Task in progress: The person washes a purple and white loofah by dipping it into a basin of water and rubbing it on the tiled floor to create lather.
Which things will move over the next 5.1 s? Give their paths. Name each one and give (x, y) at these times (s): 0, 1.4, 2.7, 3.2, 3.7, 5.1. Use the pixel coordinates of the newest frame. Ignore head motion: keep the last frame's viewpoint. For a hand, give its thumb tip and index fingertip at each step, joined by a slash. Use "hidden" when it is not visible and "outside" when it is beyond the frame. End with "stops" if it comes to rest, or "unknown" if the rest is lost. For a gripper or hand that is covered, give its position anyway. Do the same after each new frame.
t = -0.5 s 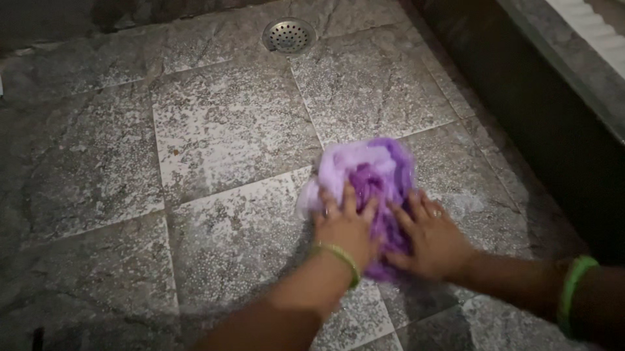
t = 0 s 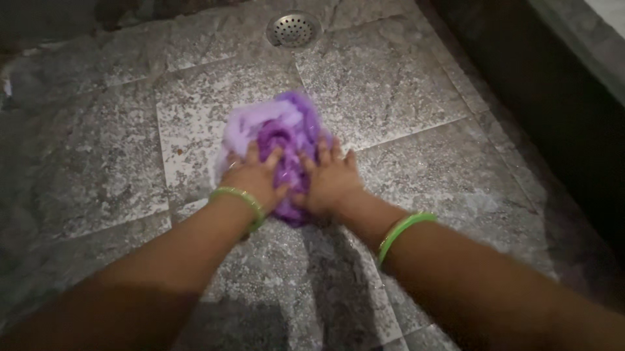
purple and white loofah: (276, 154) (333, 187) (487, 133) (343, 92) (301, 187) (296, 98)
left hand: (290, 188)/(280, 145) (326, 227)/(325, 179) (465, 166)/(481, 115) (332, 127)/(334, 78) (301, 236)/(286, 177) (299, 130)/(291, 101)
right hand: (285, 195)/(300, 145) (306, 200)/(321, 162) (476, 129)/(508, 113) (335, 95)/(353, 71) (295, 194)/(306, 158) (283, 106)/(295, 77)

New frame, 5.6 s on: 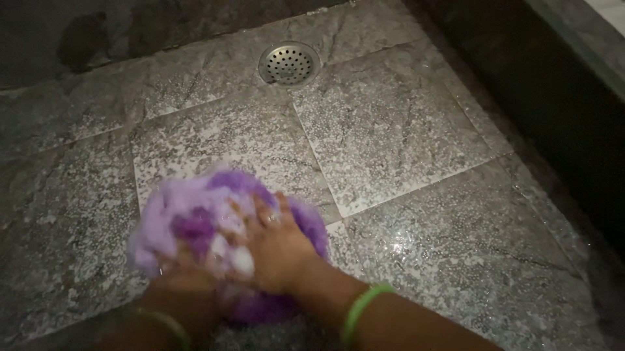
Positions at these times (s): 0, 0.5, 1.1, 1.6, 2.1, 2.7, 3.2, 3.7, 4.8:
purple and white loofah: (227, 242) (255, 269) (216, 176) (194, 115) (136, 115) (180, 69) (204, 92) (224, 174) (228, 196)
left hand: (236, 292)/(224, 264) (251, 303)/(254, 276) (237, 216)/(228, 179) (217, 153)/(198, 123) (170, 128)/(140, 111) (210, 89)/(180, 71) (215, 117)/(210, 100) (235, 203)/(226, 178) (241, 230)/(212, 198)
right hand: (216, 278)/(216, 222) (283, 313)/(266, 273) (228, 201)/(225, 155) (205, 126)/(208, 93) (174, 134)/(163, 104) (223, 95)/(226, 80) (237, 122)/(242, 109) (277, 213)/(275, 192) (235, 230)/(241, 191)

